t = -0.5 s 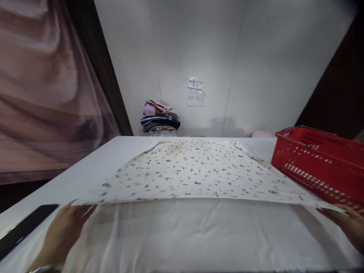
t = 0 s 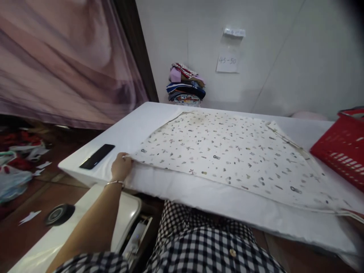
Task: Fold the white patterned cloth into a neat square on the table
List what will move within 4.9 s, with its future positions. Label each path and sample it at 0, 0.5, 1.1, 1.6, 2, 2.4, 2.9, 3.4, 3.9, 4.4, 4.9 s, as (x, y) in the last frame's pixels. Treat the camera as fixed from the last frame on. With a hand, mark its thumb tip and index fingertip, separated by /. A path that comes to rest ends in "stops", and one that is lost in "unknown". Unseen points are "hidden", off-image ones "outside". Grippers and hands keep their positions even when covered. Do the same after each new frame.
white patterned cloth: (223, 152) (223, 152) (222, 150) (221, 148) (221, 147) (221, 149) (221, 149) (225, 149) (224, 150) (220, 153) (212, 144)
left hand: (128, 158)/(126, 157) (152, 167)/(156, 160) (206, 172)/(210, 172) (213, 174)/(216, 173) (219, 175)/(219, 176) (219, 181)/(218, 181) (221, 179)/(218, 180) (219, 183)/(218, 184) (201, 177)/(204, 177) (173, 168)/(179, 170) (200, 180)/(209, 178)

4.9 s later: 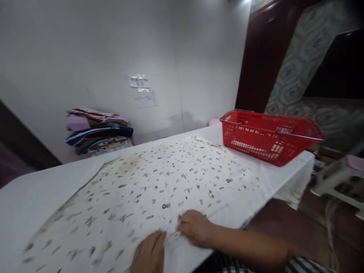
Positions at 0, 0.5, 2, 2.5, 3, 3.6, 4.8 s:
white patterned cloth: (156, 187) (160, 183) (167, 185) (162, 181) (165, 191) (163, 187) (160, 176)
left hand: (159, 249)/(170, 234) (178, 229)/(179, 224) (165, 219)/(165, 207) unknown
right hand: (182, 233)/(182, 233) (197, 218)/(195, 216) (215, 163)/(211, 160) (206, 139)/(207, 136) (198, 150)/(197, 148) (176, 184)/(172, 176) (180, 186)/(174, 177)

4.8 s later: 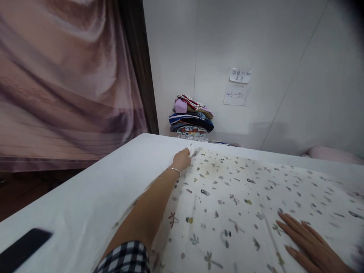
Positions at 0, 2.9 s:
left hand: (190, 159)/(189, 157) (166, 151)/(165, 156)

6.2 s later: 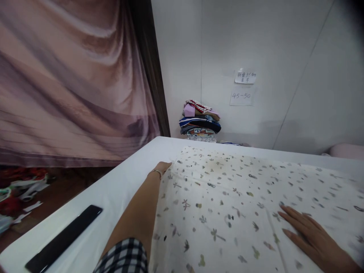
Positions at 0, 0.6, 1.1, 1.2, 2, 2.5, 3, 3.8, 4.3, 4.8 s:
white patterned cloth: (250, 205) (249, 203) (248, 202) (248, 203) (264, 223) (280, 242) (269, 234) (274, 233) (304, 248) (346, 270)
right hand: (286, 236)/(277, 213) (289, 237)/(280, 215) (286, 236)/(278, 213) (286, 234)/(276, 212) (266, 254)/(255, 223) outside/(246, 266) outside outside outside outside

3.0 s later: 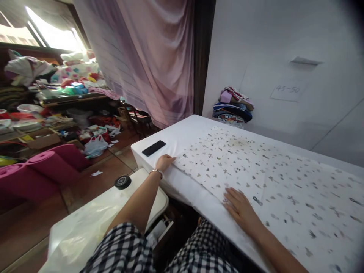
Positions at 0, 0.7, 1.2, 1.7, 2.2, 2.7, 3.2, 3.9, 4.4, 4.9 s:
white patterned cloth: (259, 176) (263, 179) (277, 186) (296, 196) (321, 209) (338, 220) (344, 216) outside (358, 225) (351, 222)
right hand: (226, 206)/(223, 195) (221, 211)/(218, 194) (224, 210)/(224, 191) (240, 202)/(239, 189) outside outside outside outside outside outside

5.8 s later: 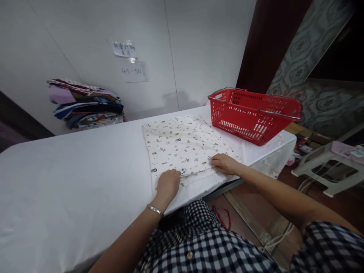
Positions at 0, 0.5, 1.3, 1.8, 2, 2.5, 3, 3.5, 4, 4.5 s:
left hand: (177, 177)/(180, 177) (181, 174)/(178, 178) (180, 184)/(182, 184) (178, 187)/(184, 182) (177, 182)/(181, 179) (175, 178)/(179, 174) (173, 172)/(176, 170) (169, 156)/(172, 154) (177, 181)/(179, 179) (176, 185)/(181, 179)
right hand: (217, 168)/(212, 167) (213, 166)/(209, 166) (215, 170)/(215, 172) (219, 172)/(213, 172) (218, 169)/(213, 169) (218, 163)/(212, 161) (217, 162)/(212, 161) (220, 141)/(217, 141) (227, 161)/(222, 162) (233, 166)/(224, 161)

